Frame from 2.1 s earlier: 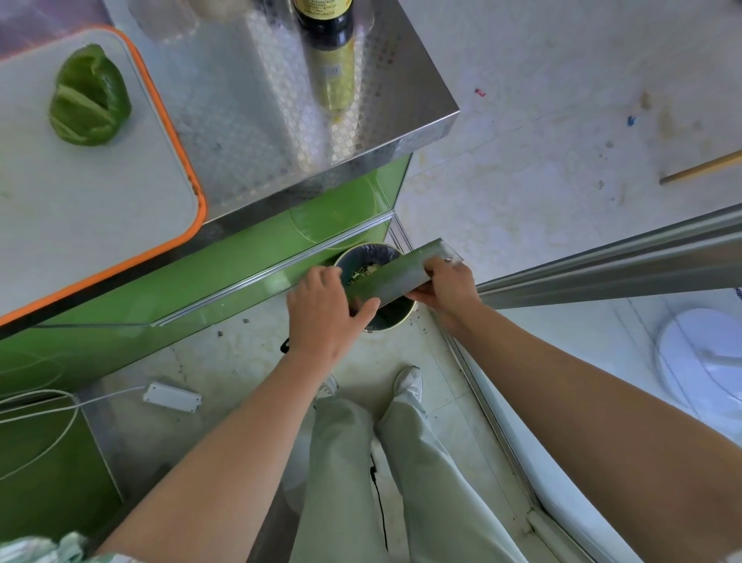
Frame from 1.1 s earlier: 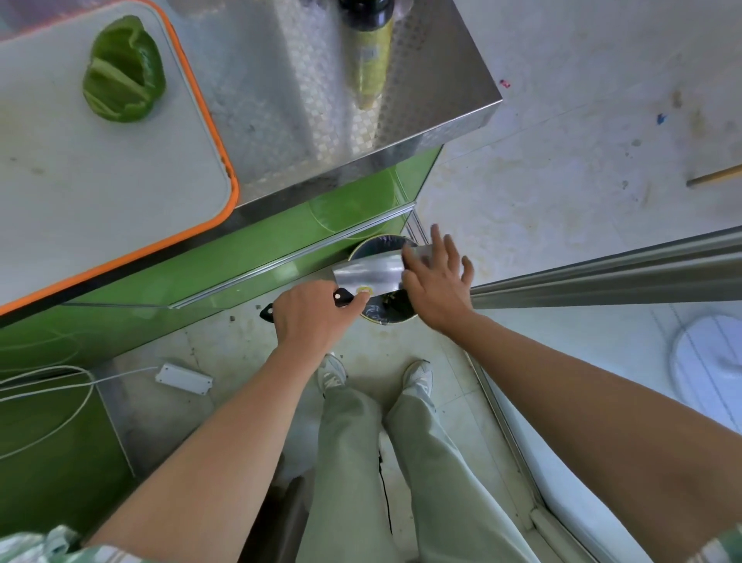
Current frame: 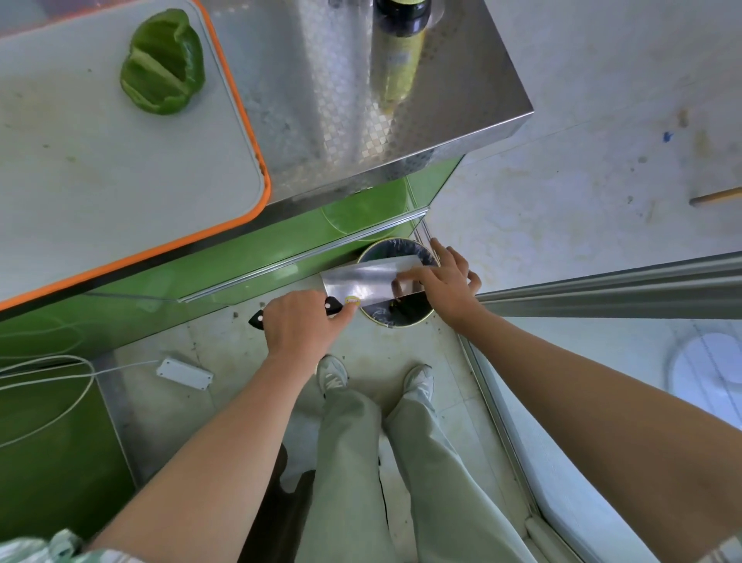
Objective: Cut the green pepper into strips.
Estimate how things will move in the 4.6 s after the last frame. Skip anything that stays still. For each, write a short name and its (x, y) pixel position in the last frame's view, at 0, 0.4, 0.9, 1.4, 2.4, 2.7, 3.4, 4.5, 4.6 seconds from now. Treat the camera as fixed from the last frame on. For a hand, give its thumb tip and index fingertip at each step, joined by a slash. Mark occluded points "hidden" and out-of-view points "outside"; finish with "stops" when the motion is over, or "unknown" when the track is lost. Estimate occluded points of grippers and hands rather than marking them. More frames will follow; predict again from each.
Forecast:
cleaver with black handle: (364, 282) (371, 285) (373, 287) (377, 267) (386, 266) (389, 263) (385, 271) (390, 238) (387, 239)
left hand: (358, 297)/(320, 320) (366, 299)/(335, 308) (371, 299)/(335, 312) (364, 295)/(336, 295) (368, 289)/(368, 299) (367, 289)/(364, 302) (372, 287)/(370, 300) (366, 285)/(368, 304) (361, 284)/(358, 303)
right hand: (413, 270)/(395, 273) (405, 269)/(402, 238) (409, 271)/(412, 242) (449, 251)/(463, 243) (432, 264)/(434, 254) (426, 255)/(426, 255) (396, 254)/(389, 223) (522, 156)/(446, 181) (532, 150)/(460, 176)

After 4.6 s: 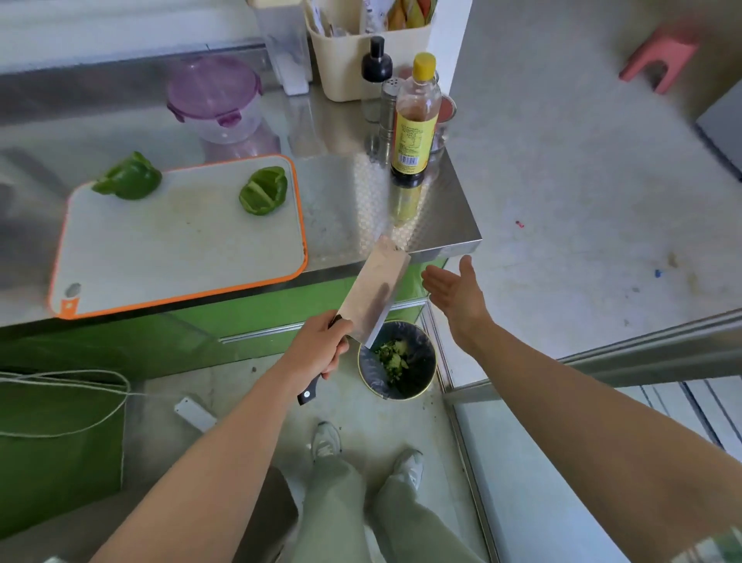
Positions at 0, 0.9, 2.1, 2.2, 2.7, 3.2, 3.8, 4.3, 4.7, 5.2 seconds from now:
cleaver with black handle: (369, 298) (280, 162) (246, 175) (226, 193) (193, 211) (200, 211) (282, 192) (235, 218) (230, 228) (231, 218)
green pepper half: (263, 190) (263, 190) (202, 214) (166, 223) (122, 239) (120, 241) (96, 238) stops
left hand: (349, 324)/(344, 334) (250, 217)/(266, 208) (174, 209)/(175, 211) (131, 221)/(136, 224) (85, 241)/(93, 247) (88, 246)/(89, 251) (156, 219)/(170, 206) (187, 250)/(179, 227) (187, 258)/(179, 235) (184, 255)/(174, 235)
right hand: (464, 261)/(426, 271) (280, 201)/(270, 197) (252, 177)/(264, 200) (234, 192)/(248, 212) (206, 221)/(208, 232) (208, 219)/(211, 233) (284, 199)/(297, 190) (246, 221)/(254, 205) (242, 231)/(251, 215) (238, 221)/(251, 206)

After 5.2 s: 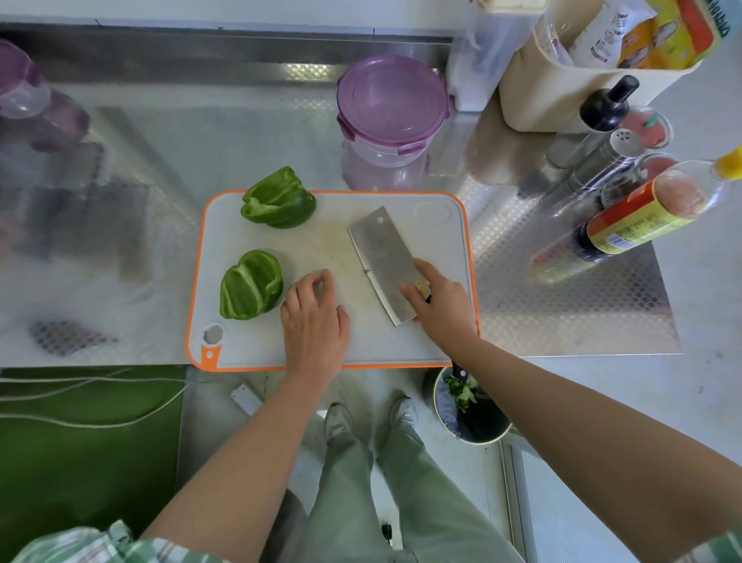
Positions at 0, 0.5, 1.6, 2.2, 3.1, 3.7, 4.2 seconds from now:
cleaver with black handle: (391, 272) (370, 283) (594, 439) (640, 487) (418, 302) (366, 255) (394, 219)
green pepper half: (252, 286) (252, 286) (252, 286) (252, 286) (252, 286) (298, 276) (355, 229)
left hand: (334, 310)/(322, 280) (343, 299)/(330, 278) (573, 456)/(575, 422) (570, 447)/(573, 444) (326, 315)/(318, 298) (276, 284)/(269, 276) (333, 246)/(333, 230)
right hand: (403, 280)/(413, 259) (386, 291)/(394, 264) (611, 456)/(614, 437) (658, 508)/(656, 488) (440, 325)/(440, 313) (383, 271)/(386, 266) (406, 258)/(408, 235)

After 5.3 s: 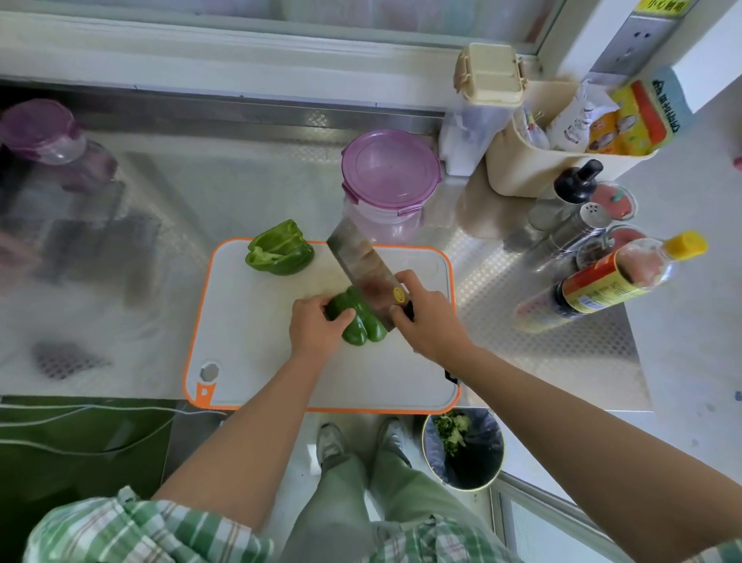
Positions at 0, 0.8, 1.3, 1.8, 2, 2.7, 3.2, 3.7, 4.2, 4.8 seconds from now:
cleaver with black handle: (372, 276) (343, 279) (351, 284) (355, 288) (352, 291) (405, 282) (395, 280) (429, 281) (368, 277) (349, 255)
wide green pepper piece: hidden hidden hidden hidden hidden (370, 308) (370, 308) (372, 302) (232, 308) (219, 301)
narrow green pepper piece: hidden hidden hidden hidden hidden (336, 308) (283, 306) (267, 313) stops
left hand: (354, 311)/(341, 306) (351, 312)/(342, 310) (353, 311)/(339, 303) (349, 309)/(334, 298) (345, 310)/(331, 295) (353, 322)/(328, 290) (260, 315)/(245, 298) (386, 319)/(354, 293) (222, 320)/(211, 314) (207, 274)/(209, 259)
right hand: (397, 305)/(392, 287) (374, 314)/(367, 295) (384, 325)/(374, 303) (391, 337)/(382, 309) (383, 337)/(377, 313) (420, 313)/(427, 314) (410, 309)/(409, 310) (442, 310)/(444, 315) (385, 302)/(387, 304) (361, 280)/(362, 282)

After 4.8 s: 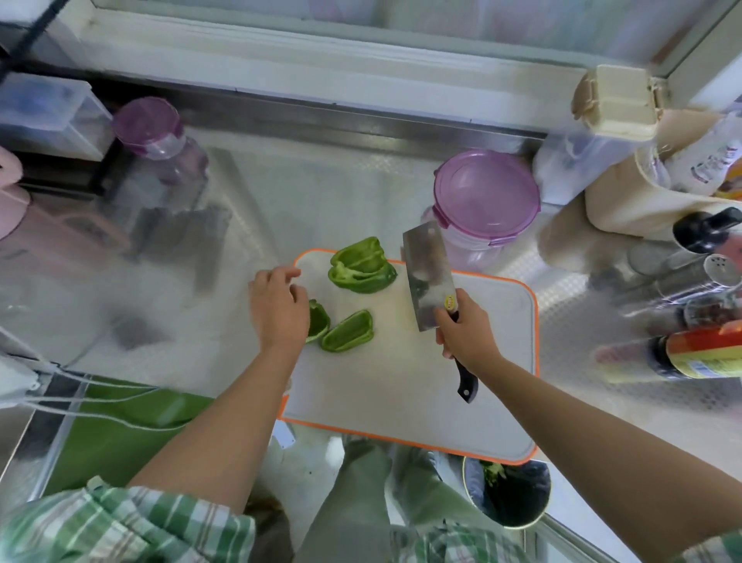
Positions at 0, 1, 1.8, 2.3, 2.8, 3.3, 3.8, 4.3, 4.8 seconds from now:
cleaver with black handle: (431, 282) (461, 299) (450, 300) (425, 284) (421, 285) (417, 281) (444, 280) (449, 314) (441, 310)
green pepper half: (362, 266) (427, 321) (427, 321) (423, 319) (420, 318) (419, 316) (416, 318) stops
left hand: (290, 287)/(292, 271) (416, 300)/(413, 282) (400, 307)/(402, 305) (399, 304)/(412, 303) (398, 301)/(410, 294) (396, 300)/(407, 292) (399, 310)/(399, 297) (393, 320)/(398, 322) (389, 317)/(391, 329)
right hand: (442, 311)/(442, 312) (483, 337)/(489, 334) (475, 340)/(478, 335) (453, 331)/(450, 321) (451, 334)/(449, 317) (454, 333)/(450, 305) (466, 320)/(466, 309) (469, 348)/(474, 339) (465, 356)/(467, 341)

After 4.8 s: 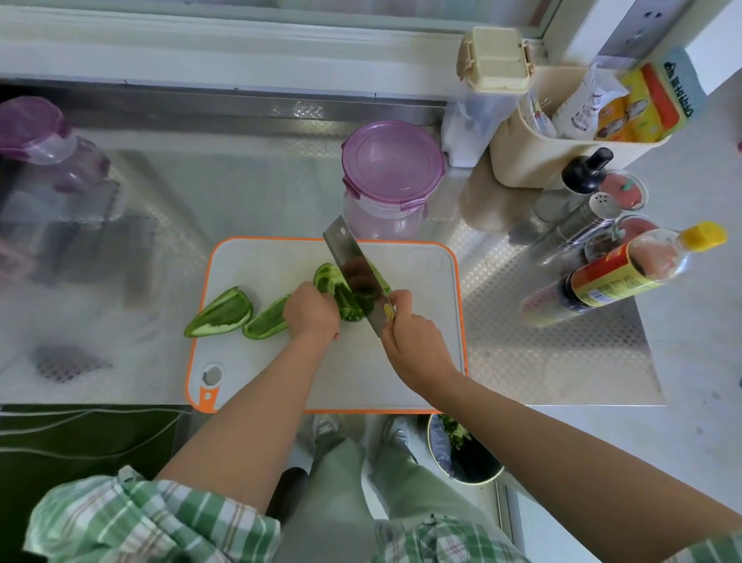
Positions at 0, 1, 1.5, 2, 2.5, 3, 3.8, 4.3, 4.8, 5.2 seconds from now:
cleaver with black handle: (359, 276) (341, 268) (335, 263) (331, 266) (353, 248) (373, 274) (362, 315) (344, 331) (319, 304) (319, 304)
green pepper half: (341, 293) (335, 291) (333, 289) (329, 293) (317, 287) (330, 301) (281, 302) (335, 311) (404, 312) (487, 370)
left hand: (315, 293)/(321, 305) (314, 289)/(317, 280) (314, 289)/(313, 278) (310, 291)/(315, 279) (304, 286)/(301, 276) (316, 296)/(308, 296) (265, 295)/(254, 295) (320, 326)/(311, 311) (381, 325)/(382, 309) (470, 374)/(479, 367)
right hand: (387, 316)/(389, 302) (368, 313)/(366, 296) (370, 307)/(360, 280) (363, 307)/(343, 248) (373, 283)/(367, 263) (398, 302)/(401, 310) (387, 327)/(398, 344) (375, 330)/(369, 313) (408, 311)/(410, 324) (496, 378)/(485, 372)

